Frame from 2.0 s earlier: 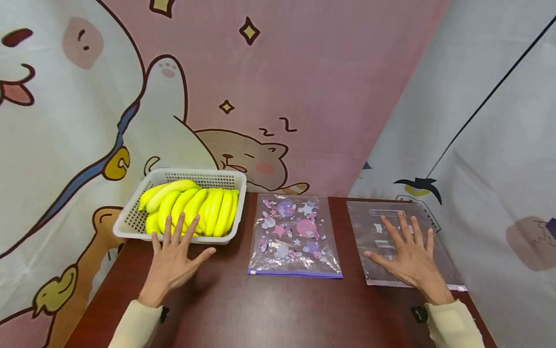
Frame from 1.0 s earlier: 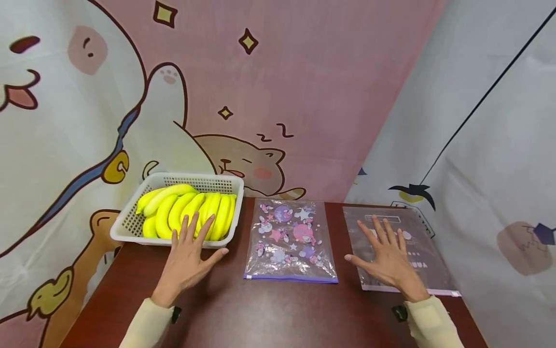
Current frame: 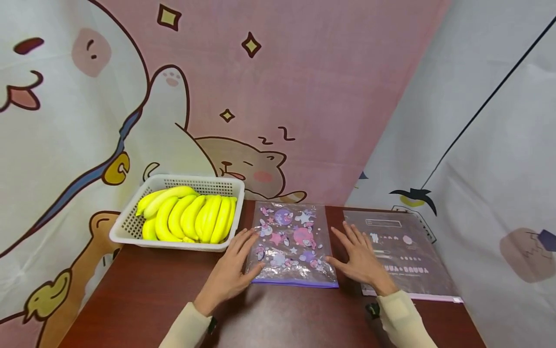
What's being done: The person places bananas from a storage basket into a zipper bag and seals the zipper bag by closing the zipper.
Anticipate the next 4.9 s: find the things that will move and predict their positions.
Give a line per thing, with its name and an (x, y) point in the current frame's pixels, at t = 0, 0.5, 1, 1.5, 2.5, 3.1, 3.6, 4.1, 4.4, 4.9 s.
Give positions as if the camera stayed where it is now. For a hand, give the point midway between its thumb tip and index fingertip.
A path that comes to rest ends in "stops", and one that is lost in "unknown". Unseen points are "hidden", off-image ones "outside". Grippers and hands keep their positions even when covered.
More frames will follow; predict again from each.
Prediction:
clear cartoon-print bag with purple zipper: (290, 245) (290, 245) (290, 245) (291, 246) (291, 250) (291, 254) (290, 259) stops
left hand: (267, 250) (275, 261) (274, 266) (269, 266) (276, 266) (275, 268) (269, 266) (270, 268) (276, 275) (275, 275)
right hand: (336, 245) (327, 251) (320, 260) (318, 265) (316, 255) (313, 259) (310, 270) (313, 268) (311, 256) (311, 260)

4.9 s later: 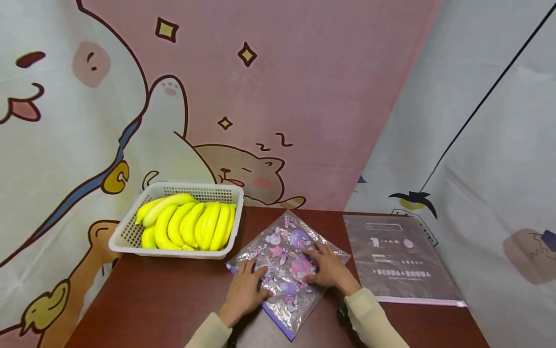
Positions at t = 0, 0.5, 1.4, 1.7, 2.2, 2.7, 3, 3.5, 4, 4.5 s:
left hand: (275, 281) (270, 281) (246, 275) (241, 273) (253, 284) (256, 282) (262, 278) (270, 262) (281, 244) (294, 230)
right hand: (311, 265) (310, 276) (310, 280) (311, 281) (310, 281) (312, 283) (316, 283) (315, 280) (298, 257) (291, 232)

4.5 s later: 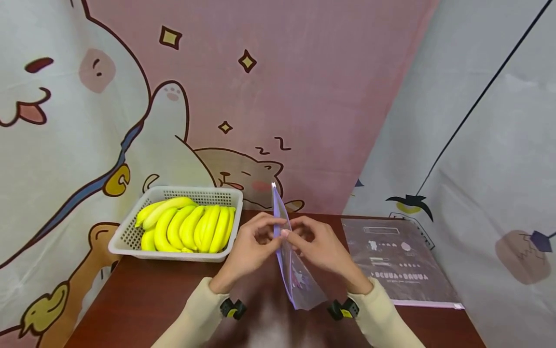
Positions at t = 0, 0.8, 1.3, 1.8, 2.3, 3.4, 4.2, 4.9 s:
clear cartoon-print bag with purple zipper: (294, 261) (289, 245) (289, 242) (285, 258) (292, 263) stops
left hand: (293, 230) (282, 215) (259, 220) (259, 225) (273, 226) (247, 212) (227, 209) (224, 217)
right hand: (290, 232) (311, 230) (339, 232) (329, 242) (322, 227) (318, 222) stops

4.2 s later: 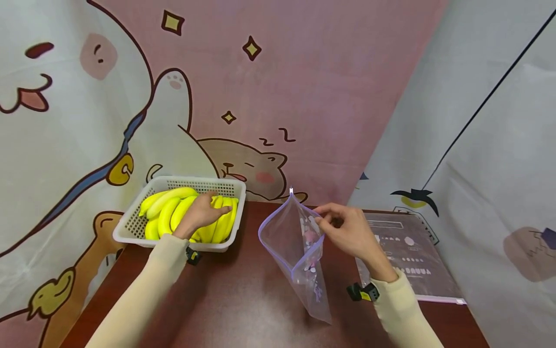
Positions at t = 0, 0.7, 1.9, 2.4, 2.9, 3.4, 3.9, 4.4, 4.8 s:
clear cartoon-print bag with purple zipper: (298, 256) (296, 257) (296, 257) (296, 255) (296, 255) (295, 256) (296, 257) (299, 265) (303, 268)
bunch of yellow bananas: (219, 219) (220, 219) (222, 205) (222, 196) (222, 191) (221, 187) (241, 193) (266, 209) (280, 218)
left hand: (230, 201) (227, 209) (223, 194) (223, 186) (228, 180) (234, 177) (253, 190) (272, 206) (281, 219)

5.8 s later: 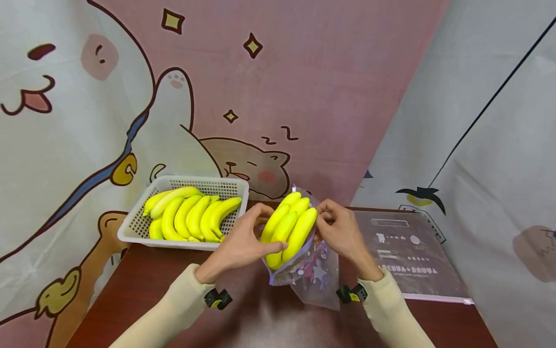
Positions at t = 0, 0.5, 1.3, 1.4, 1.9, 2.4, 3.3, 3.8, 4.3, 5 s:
clear cartoon-print bag with purple zipper: (308, 265) (304, 266) (297, 269) (296, 269) (290, 261) (287, 252) (290, 243) stops
bunch of yellow bananas: (288, 231) (287, 243) (282, 258) (287, 266) (297, 278) (291, 274) (292, 260) stops
left hand: (287, 233) (286, 237) (288, 234) (288, 232) (266, 220) (261, 216) (269, 213) (269, 228) (273, 224) (249, 205)
right hand: (320, 216) (319, 215) (304, 219) (304, 218) (312, 212) (317, 224) (326, 227) (331, 221) (331, 219) (330, 216)

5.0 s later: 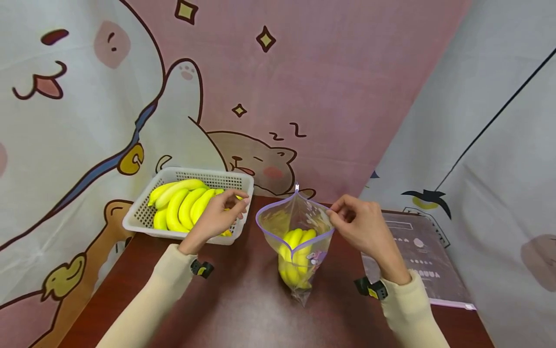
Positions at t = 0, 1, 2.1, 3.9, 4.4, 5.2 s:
bunch of yellow bananas: (204, 207) (204, 207) (220, 211) (221, 208) (223, 203) (225, 197)
left hand: (255, 200) (235, 196) (233, 205) (232, 196) (234, 190) (228, 181)

